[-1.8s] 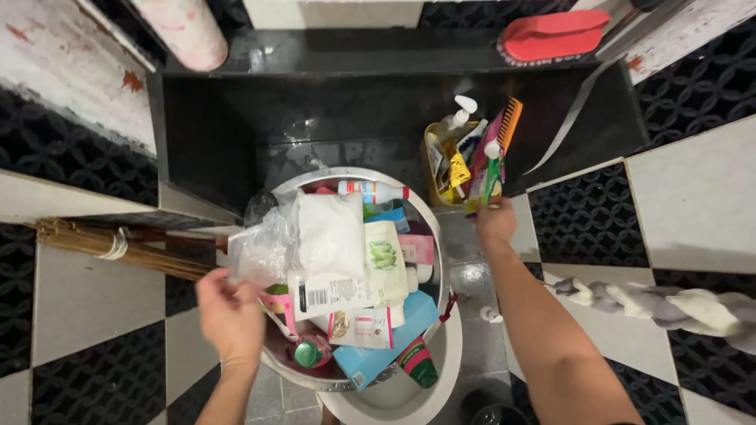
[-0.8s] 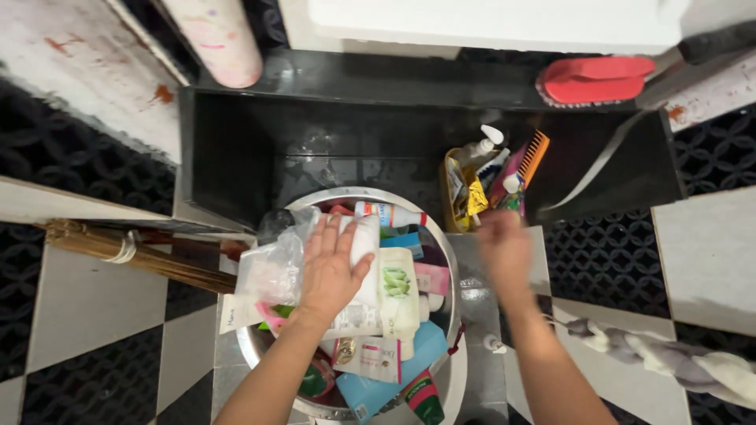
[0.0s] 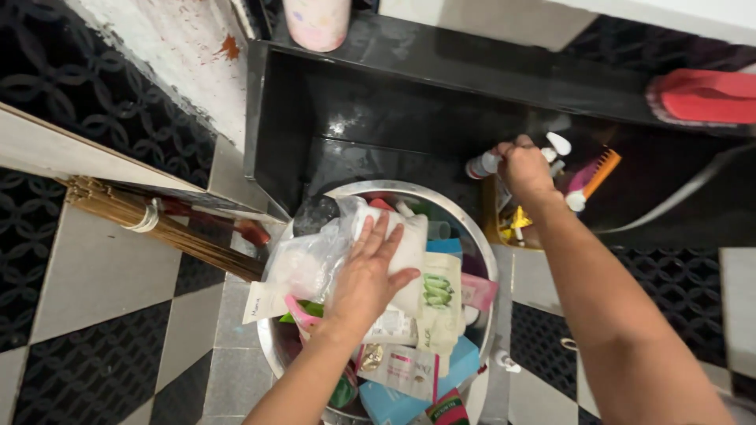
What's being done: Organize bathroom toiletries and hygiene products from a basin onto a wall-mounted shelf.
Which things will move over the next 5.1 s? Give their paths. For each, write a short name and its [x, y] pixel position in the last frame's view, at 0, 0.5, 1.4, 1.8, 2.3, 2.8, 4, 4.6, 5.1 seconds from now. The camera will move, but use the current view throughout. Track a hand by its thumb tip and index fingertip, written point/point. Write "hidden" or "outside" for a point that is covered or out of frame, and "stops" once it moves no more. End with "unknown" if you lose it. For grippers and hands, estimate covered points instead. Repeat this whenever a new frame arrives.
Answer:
small white bottle with red cap: [486, 164] [474, 159] hidden hidden outside outside outside outside outside
left hand: [416, 275]/[398, 227] [414, 272]/[397, 225] outside outside outside outside outside outside outside
right hand: [500, 165]/[493, 152] [493, 156]/[493, 142] outside/[409, 400] outside outside outside outside outside outside

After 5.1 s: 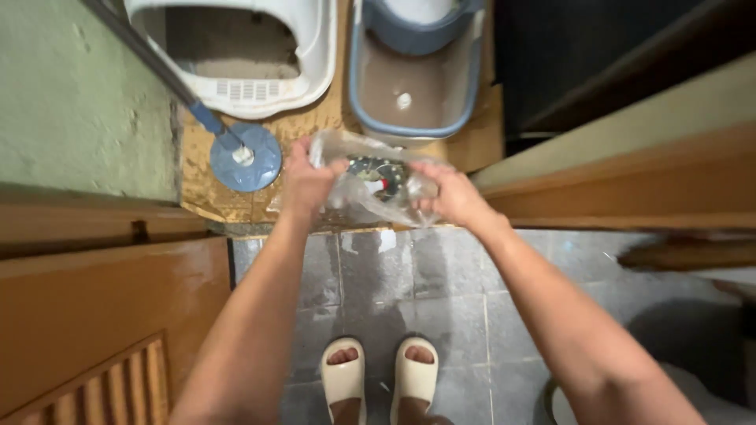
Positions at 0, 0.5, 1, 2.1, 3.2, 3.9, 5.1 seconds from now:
clear plastic trash bag: [371, 181] outside outside hidden hidden hidden hidden
left hand: [345, 160]/[310, 140] [374, 285]/[333, 241] outside outside outside unknown
right hand: [417, 208]/[414, 162] [548, 333]/[565, 275] outside outside outside unknown

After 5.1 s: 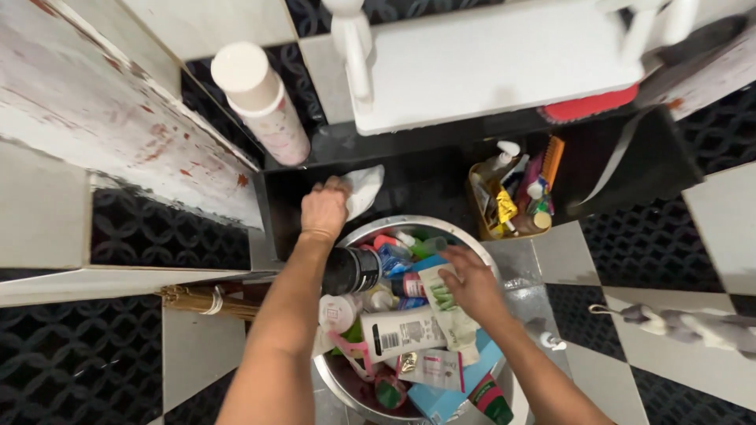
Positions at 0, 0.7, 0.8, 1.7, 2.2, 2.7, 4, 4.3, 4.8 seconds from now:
plastic pouch with white contents: [360, 189] [329, 199] [326, 199] [327, 228] [327, 228] [327, 228] hidden hidden hidden
black-lidded jar: [350, 270] [340, 270] [341, 268] [402, 260] [441, 238] [508, 332] outside outside outside
left hand: [339, 198]/[345, 191] [328, 210]/[327, 214] [328, 210]/[325, 210] [392, 259]/[390, 245] [460, 275]/[442, 203] [548, 394]/[548, 313] outside outside outside
right hand: [443, 273]/[443, 253] [344, 288]/[328, 242] [340, 287]/[333, 241] [385, 290]/[433, 238] [439, 287]/[492, 222] [584, 374]/[563, 344] outside outside outside

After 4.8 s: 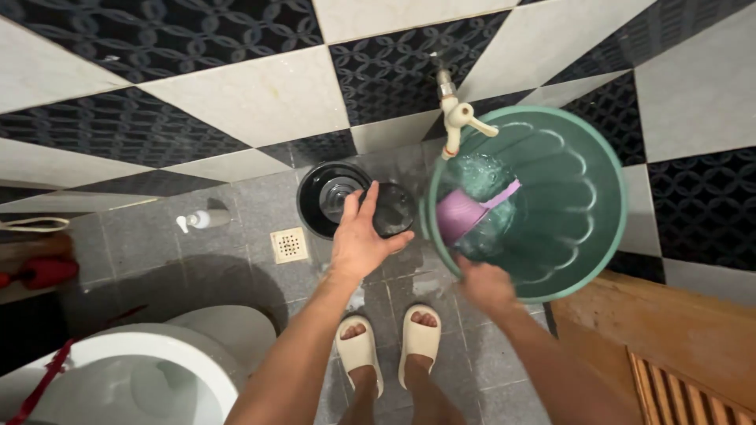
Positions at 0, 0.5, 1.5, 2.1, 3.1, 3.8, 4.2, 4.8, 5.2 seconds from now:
black-lidded jar: [391, 209] [400, 195] [428, 214] [431, 217] [429, 208] [419, 186] [419, 188] [406, 199] [408, 213]
large green bucket: [527, 203] [552, 205] [507, 248] stops
left hand: [410, 238]/[370, 180] [415, 223]/[383, 167] [430, 195]/[417, 163] [439, 175]/[416, 163] [429, 204]/[417, 173] [430, 222]/[393, 162] [420, 219]/[399, 165] [419, 213]/[397, 177] [419, 208]/[398, 181]
right hand: [465, 282]/[461, 259] [558, 295]/[549, 268] [447, 207]/[423, 193] [454, 204]/[426, 192] [457, 200]/[429, 197] [455, 192]/[437, 185] [397, 207]/[432, 178] [398, 206]/[409, 179] [419, 187]/[429, 178]

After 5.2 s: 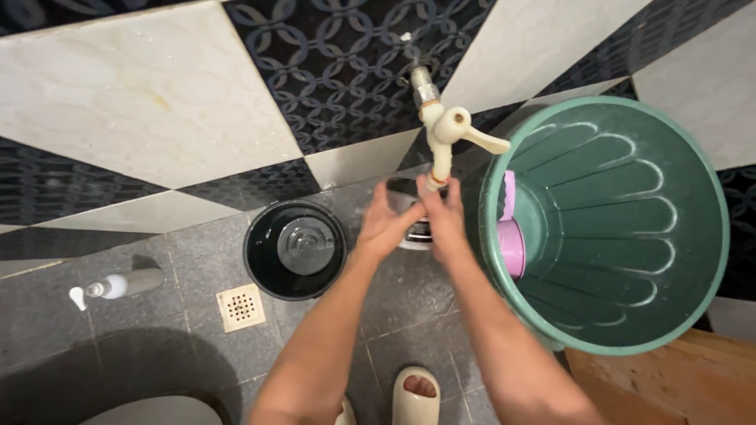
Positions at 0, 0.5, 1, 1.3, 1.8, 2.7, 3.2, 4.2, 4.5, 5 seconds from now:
black-lidded jar: [410, 215] [400, 216] [406, 199] [380, 214] [358, 244] outside hidden hidden hidden hidden
cream faucet handle: [475, 133] [475, 133] [455, 151] [405, 168] [404, 192] [404, 192] hidden hidden hidden hidden
left hand: [425, 207]/[394, 181] [373, 188]/[380, 172] [428, 225]/[385, 182] [404, 238]/[362, 204] [385, 272]/[337, 237] unknown
right hand: [421, 184]/[428, 175] [398, 200]/[405, 179] [443, 191]/[465, 147] [398, 175]/[397, 140] [410, 196]/[417, 185] unknown

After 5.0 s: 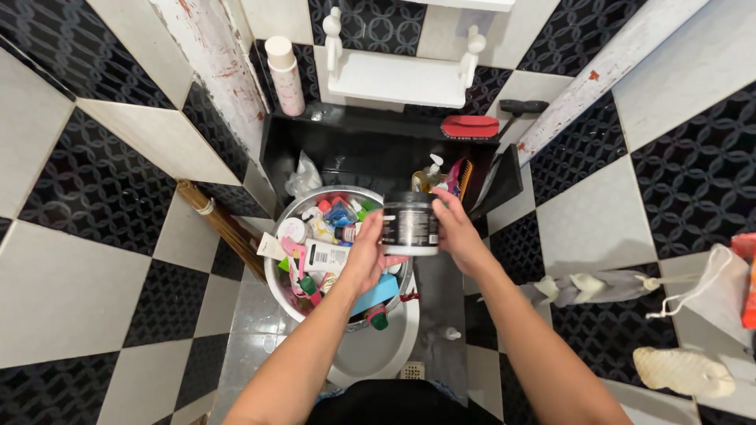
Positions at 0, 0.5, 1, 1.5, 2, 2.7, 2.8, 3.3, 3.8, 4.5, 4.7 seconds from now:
black-lidded jar: [410, 224] [404, 219] [394, 171] [392, 178] [392, 179] [392, 179] [392, 179] [392, 179] [392, 179] hidden hidden
pink lotion tube: [392, 228] [392, 228] [392, 228] [392, 228] [375, 225] [392, 203] [393, 212] [405, 229] [419, 223] [381, 194] [377, 212]
left hand: [381, 215]/[392, 212] [391, 233]/[380, 212] [339, 219]/[336, 213] [338, 222]/[335, 218] [335, 229]/[333, 224] [315, 246]/[312, 232] [322, 249]/[318, 227] [350, 270]/[358, 242] [357, 275]/[366, 247] [337, 190]/[365, 203] [338, 211]/[354, 226]
right hand: [436, 203]/[431, 192] [397, 221]/[413, 197] [390, 180]/[396, 157] [387, 186]/[387, 165] [382, 224]/[388, 225] [411, 190]/[422, 194] [416, 194]/[428, 199] [451, 201]/[448, 211] [435, 207]/[424, 205] [417, 158]/[398, 160] [429, 173]/[409, 192]

